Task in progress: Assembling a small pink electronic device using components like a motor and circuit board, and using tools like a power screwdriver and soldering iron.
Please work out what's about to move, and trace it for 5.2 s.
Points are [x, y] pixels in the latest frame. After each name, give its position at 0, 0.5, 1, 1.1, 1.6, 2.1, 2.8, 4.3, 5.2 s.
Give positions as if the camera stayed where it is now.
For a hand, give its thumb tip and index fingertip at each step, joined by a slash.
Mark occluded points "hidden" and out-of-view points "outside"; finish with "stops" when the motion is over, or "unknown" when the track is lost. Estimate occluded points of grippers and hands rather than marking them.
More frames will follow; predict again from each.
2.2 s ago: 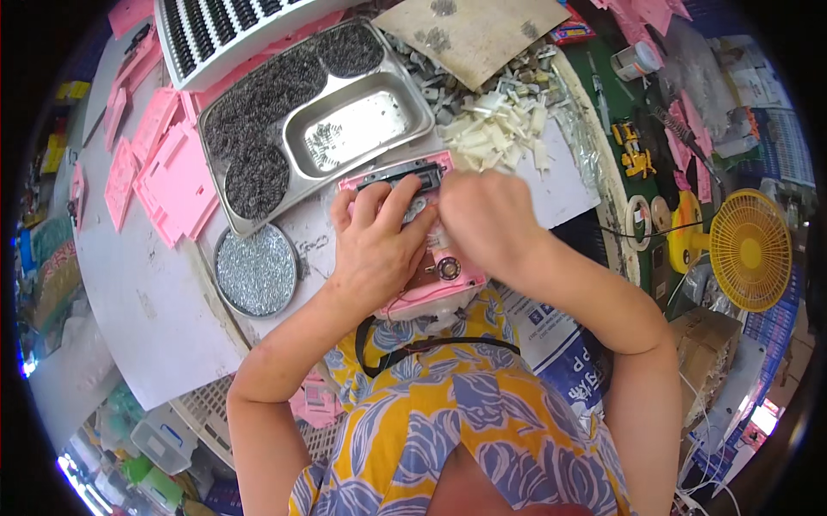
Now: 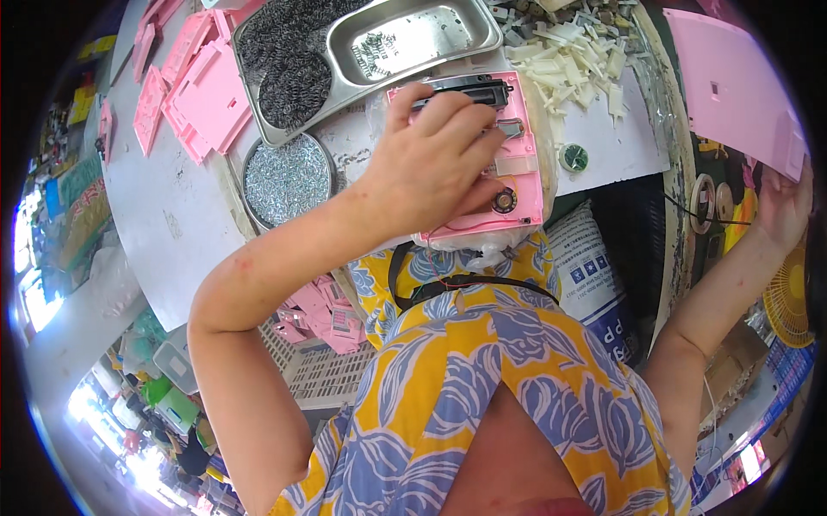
pink plastic cover: hidden [720, 106] [707, 112] [703, 116] [576, 106] [486, 154] [464, 156] stops
grey power screwdriver: hidden hidden hidden hidden hidden hidden hidden [685, 287] [657, 300]
left hand: [486, 183]/[497, 140] [484, 217]/[496, 145] [467, 219]/[500, 146] [466, 220]/[502, 146] [521, 162]/[530, 99] [449, 199]/[404, 112] [425, 210]/[402, 162] [492, 217]/[488, 206] [505, 214]/[488, 208]

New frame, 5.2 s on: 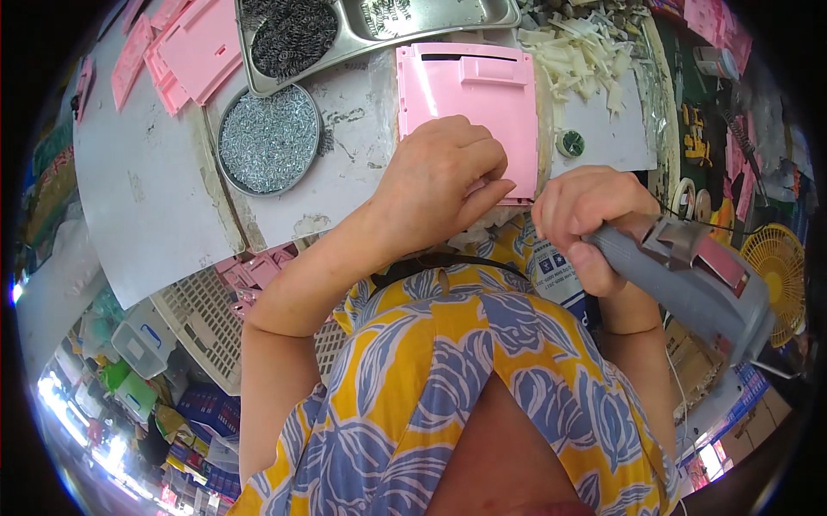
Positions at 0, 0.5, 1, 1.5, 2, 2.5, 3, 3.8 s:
grey power screwdriver: [672, 277] [727, 255] [723, 195] [700, 161] [749, 203] [713, 71] [661, 18] [652, 2]
left hand: [504, 188]/[489, 180] [524, 198]/[525, 186] [323, 115]/[309, 103] [292, 128]/[278, 135] [512, 171]/[520, 155] [324, 105]/[309, 93] [284, 131]/[275, 134] [283, 136]/[277, 130]
right hand: [572, 253]/[586, 219] [689, 296]/[696, 223] [695, 216]/[692, 147] [611, 132]/[613, 110] [723, 243]/[724, 162] [649, 53]/[644, 21] [588, 21]/[582, 1] [652, 37]/outside

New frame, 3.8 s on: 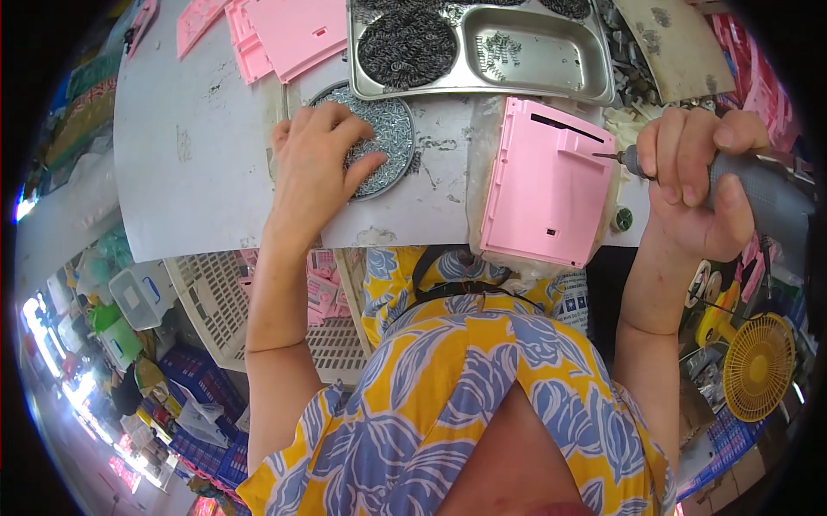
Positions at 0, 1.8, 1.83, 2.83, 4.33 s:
grey power screwdriver: [743, 183] [703, 150] [700, 134] [688, 162] [674, 262]
left hand: [369, 143]/[363, 136] [492, 167]/[466, 165] [485, 161]/[454, 161] [507, 156]/[504, 148] [498, 205]/[501, 199]
right hand: [729, 200]/[726, 135] [639, 152]/[622, 95] [637, 129]/[618, 77] [647, 181]/[612, 110] [624, 297]/[624, 208]

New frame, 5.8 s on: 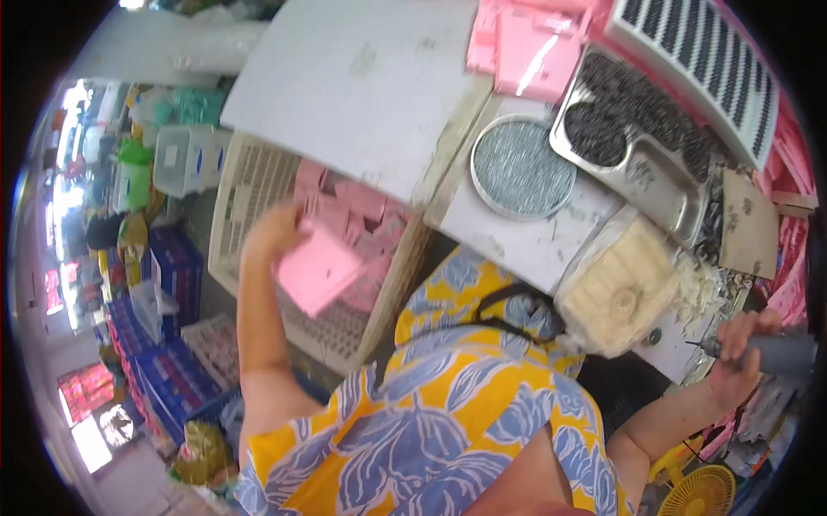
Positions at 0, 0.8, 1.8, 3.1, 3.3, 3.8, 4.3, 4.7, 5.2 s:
grey power screwdriver: [773, 353] [777, 365] hidden hidden hidden hidden [722, 102] stops
pink device housing with circuit board: hidden outside [610, 272] [621, 284] [622, 282] [621, 280] [625, 280] [621, 285] [620, 285]
left hand: [306, 235]/[300, 220] outside [647, 247]/[691, 202] [558, 353]/[583, 353] [559, 299]/[568, 294] [511, 323]/[519, 316] [557, 305]/[571, 298] stops
right hand: [757, 358]/[763, 317] [758, 343]/[764, 318] [673, 269]/[647, 253] [592, 352]/[608, 329] [585, 348]/[601, 324] [566, 316]/[578, 307] [617, 316]/[627, 309] [757, 151]/[761, 150] [754, 149]/[757, 148]

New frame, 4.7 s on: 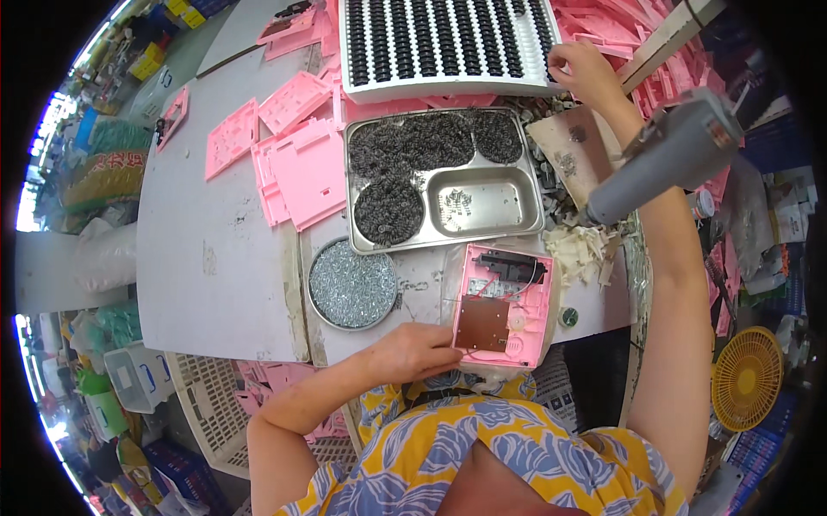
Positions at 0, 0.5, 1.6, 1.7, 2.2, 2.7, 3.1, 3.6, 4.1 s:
white plastic latch: hidden hidden hidden hidden [630, 257] [587, 260] [570, 252] [525, 343] [578, 311]
left hand: [456, 368]/[459, 357] [456, 367]/[461, 356] [448, 370]/[456, 357] [447, 372]/[455, 357] [460, 202]/[466, 198] [480, 177]/[469, 173] [487, 208]/[501, 198] [505, 344]/[506, 350] [519, 329]/[516, 322]
right hand: [556, 70]/[560, 65] [554, 71]/[557, 66] [567, 315]/[574, 308] [598, 281]/[611, 274] [622, 267]/[628, 247] [584, 271]/[592, 245] [570, 266]/[575, 242] [539, 350]/[532, 333] [575, 323]/[578, 301]

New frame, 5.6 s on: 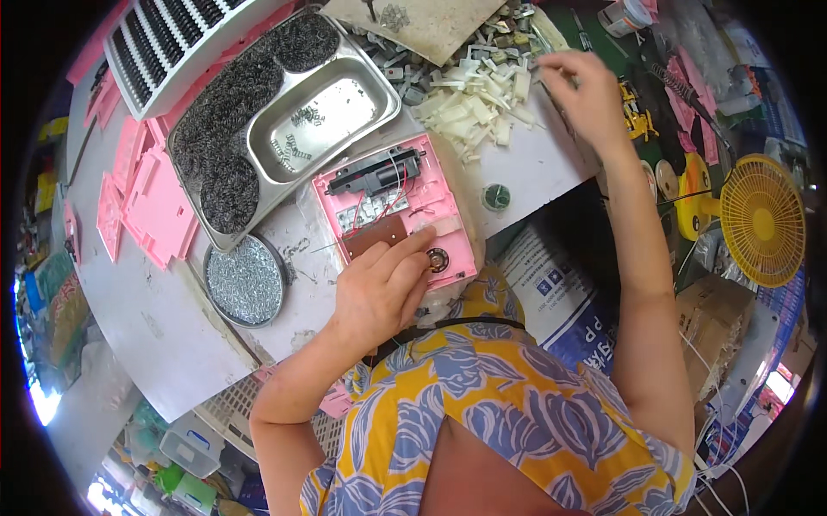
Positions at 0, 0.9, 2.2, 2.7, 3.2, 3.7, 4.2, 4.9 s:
small grey plastic part: [535, 63] [512, 198] [503, 190] [493, 230] [462, 250] [459, 277] [446, 278] [475, 231]
left hand: [423, 274]/[422, 261] [496, 215]/[479, 213] [416, 179]/[419, 161] [447, 273]/[443, 248] [451, 275]/[437, 247] [432, 282]/[427, 274] [425, 286]/[420, 275] [408, 207]/[391, 206]
right hand: [535, 81]/[532, 67] [513, 217]/[495, 174] [510, 204]/[499, 177] [496, 249]/[480, 200] [467, 272]/[450, 222] [455, 292]/[461, 262] [447, 292]/[447, 272] [478, 242]/[476, 223]

